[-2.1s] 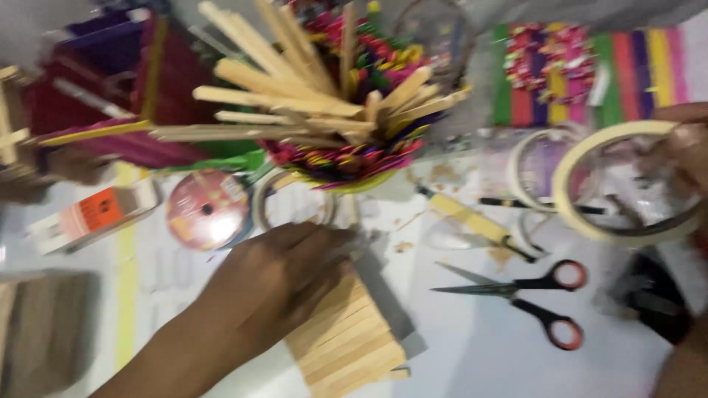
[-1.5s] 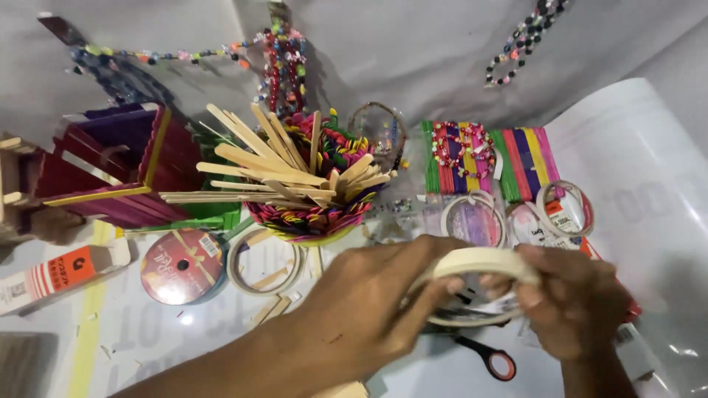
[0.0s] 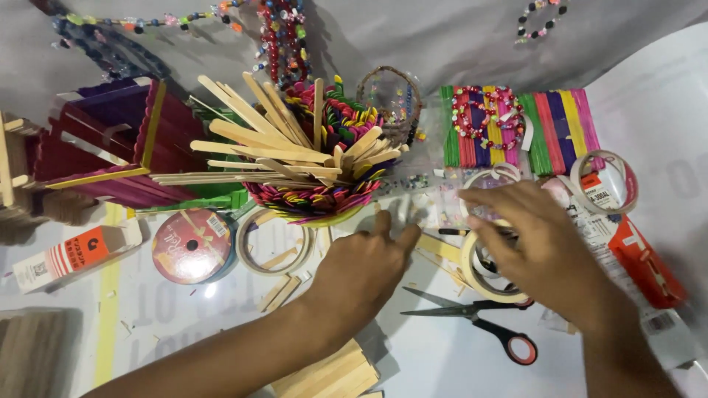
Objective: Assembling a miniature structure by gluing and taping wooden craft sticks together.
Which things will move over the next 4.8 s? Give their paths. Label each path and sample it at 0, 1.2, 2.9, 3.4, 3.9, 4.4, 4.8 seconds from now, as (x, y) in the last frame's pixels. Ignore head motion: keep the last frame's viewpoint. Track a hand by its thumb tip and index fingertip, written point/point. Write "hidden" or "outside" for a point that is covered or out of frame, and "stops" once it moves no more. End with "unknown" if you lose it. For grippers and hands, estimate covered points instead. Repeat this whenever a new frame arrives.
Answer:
cream masking tape roll: (500, 263) (490, 259) (465, 308) (430, 288) (439, 274) (432, 290) (414, 322)
small white glue bottle: hidden (387, 335) (105, 287) stops
left hand: (385, 249)/(416, 216) (371, 334)/(352, 342) unknown
right hand: (474, 226)/(460, 194) (402, 358)/(408, 322) (496, 301)/(485, 268) (468, 311)/(476, 280) (464, 306)/(495, 277) (458, 330)/(460, 277) (463, 321)/(455, 296)

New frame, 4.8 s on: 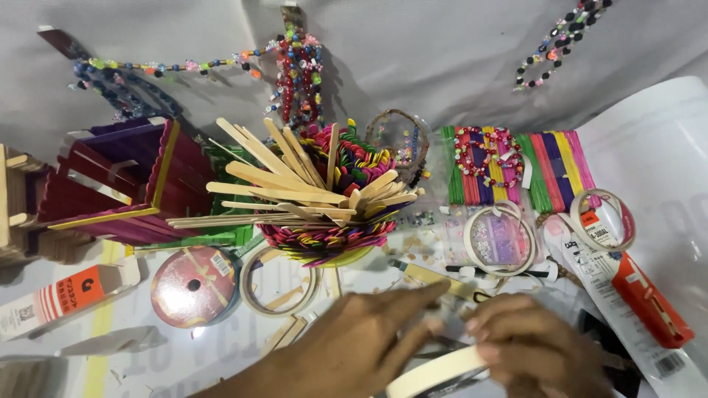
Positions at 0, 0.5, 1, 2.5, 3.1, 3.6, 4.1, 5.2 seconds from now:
cream masking tape roll: (440, 374) (459, 311) (452, 331) (451, 337) (437, 340) (444, 349) (455, 355) (456, 365)
left hand: (435, 326)/(449, 292) (420, 313)/(432, 295) (434, 343)/(449, 304) (434, 339)/(439, 311) (445, 347)/(429, 319) (453, 367)/(454, 318) (449, 372)/(448, 324) (455, 379)/(447, 331)
right hand: (492, 373)/(481, 345) (500, 332)/(519, 314) (470, 345)/(491, 335) (474, 356)/(496, 341) (459, 353)/(449, 345) (474, 390)/(463, 353) (488, 385)/(470, 367) (459, 372)/(477, 372)

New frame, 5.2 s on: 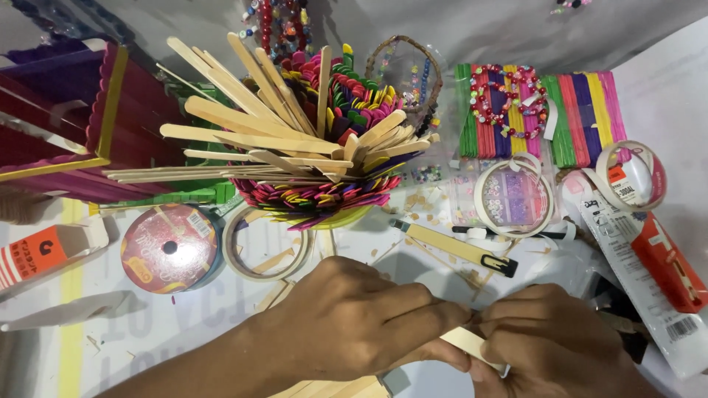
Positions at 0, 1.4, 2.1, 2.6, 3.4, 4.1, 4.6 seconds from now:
cream masking tape roll: (467, 345) (442, 331) (440, 341) (458, 311) (417, 277) (404, 264) (440, 292)
left hand: (468, 364)/(460, 310) (463, 341)/(454, 287) (447, 313)/(450, 282) (452, 299)/(451, 240) (449, 323)/(429, 298) (446, 318)/(422, 294) (451, 331)/(454, 304)
right hand: (469, 351)/(489, 351) (483, 328)/(471, 320) (519, 324)/(493, 302) (505, 302)/(502, 301) (465, 317)/(476, 290) (456, 307)/(459, 296) (610, 280)/(598, 292)

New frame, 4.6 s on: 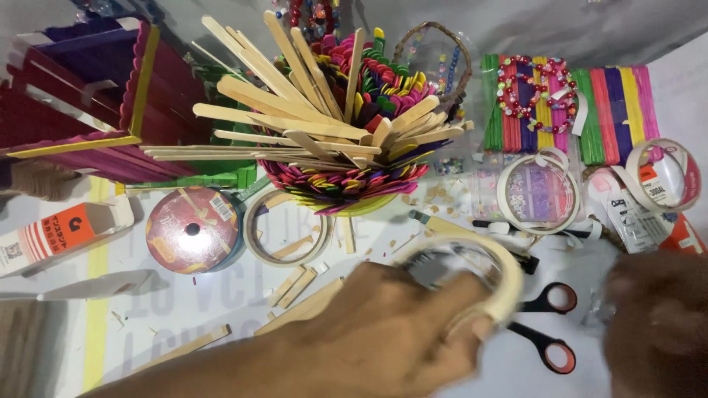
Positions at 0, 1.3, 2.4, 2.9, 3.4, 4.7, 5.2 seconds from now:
cream masking tape roll: (459, 285) (515, 227) stops
miniature wooden craft stick table: (326, 337) (376, 364) (431, 296) stops
small piece of masking tape: hidden (491, 324) hidden hidden hidden (454, 319) (441, 322)
left hand: (475, 323)/(477, 296) (355, 366)/(400, 385) (406, 340)/(424, 321) (408, 343)/(429, 321) (413, 338)/(434, 321) (426, 328)/(444, 327) (432, 330)/(439, 332)
right hand: (633, 281)/(620, 294) (512, 332)/(489, 324) (468, 333)/(462, 334) (460, 325)/(460, 322) (454, 321)/(456, 314) (467, 340)/(460, 333) (460, 343)/(447, 322)

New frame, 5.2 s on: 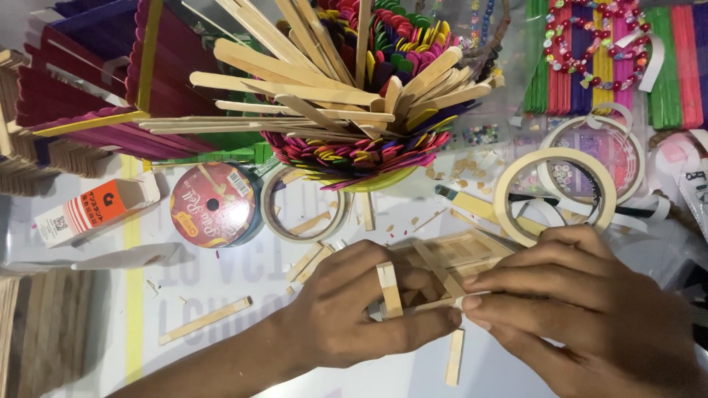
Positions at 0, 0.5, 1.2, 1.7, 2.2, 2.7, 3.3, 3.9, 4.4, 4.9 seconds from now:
miniature wooden craft stick table: (448, 273) (451, 262) (448, 276) (459, 275) (454, 283) (450, 281) (447, 271) (454, 258) (451, 272) (451, 308)
small piece of masking tape: (460, 303) (459, 302) (457, 300) (468, 293) hidden hidden (463, 313) hidden hidden (465, 341)
left hand: (449, 311)/(455, 313) (453, 301)/(468, 297) (443, 307)/(449, 282) (446, 313)/(451, 311) (453, 308)/(435, 323) (443, 317)/(396, 351) (456, 313)/(420, 336) (419, 334)/(472, 312) (417, 348)/(480, 318) (466, 330)/(439, 324)
right hand: (482, 326)/(468, 303) (477, 313)/(470, 291) (475, 324)/(471, 291) (498, 322)/(483, 301) (492, 314)/(469, 305) (489, 374)/(454, 312) (497, 335)/(475, 312) (494, 331)/(488, 308) (488, 350)/(483, 333) (495, 354)/(476, 332)

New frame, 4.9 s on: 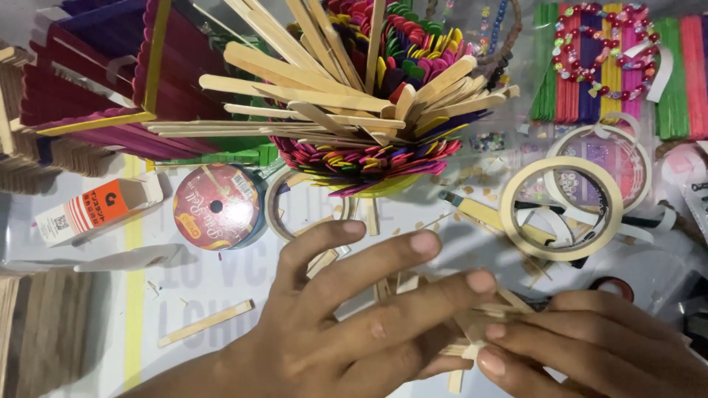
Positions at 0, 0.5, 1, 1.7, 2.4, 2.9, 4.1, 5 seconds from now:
miniature wooden craft stick table: (459, 315) (454, 323) (443, 333) (449, 335) (449, 324) (465, 284) (422, 324) outside
small piece of masking tape: (473, 349) (476, 341) (474, 339) (469, 341) (464, 323) (482, 333) (472, 335) hidden
left hand: (478, 340)/(449, 333) (480, 357)/(432, 332) (468, 354)/(431, 325) (452, 344)/(445, 355) (470, 341)/(457, 349) (450, 330)/(464, 337) (420, 344)/(406, 319) outside
right hand: (502, 362)/(484, 340) (495, 355)/(503, 329) (507, 375)/(494, 343) (485, 338)/(486, 335) (478, 348)/(472, 321) (480, 338)/(495, 333) (473, 365)/(495, 341) (520, 339)/(488, 291)

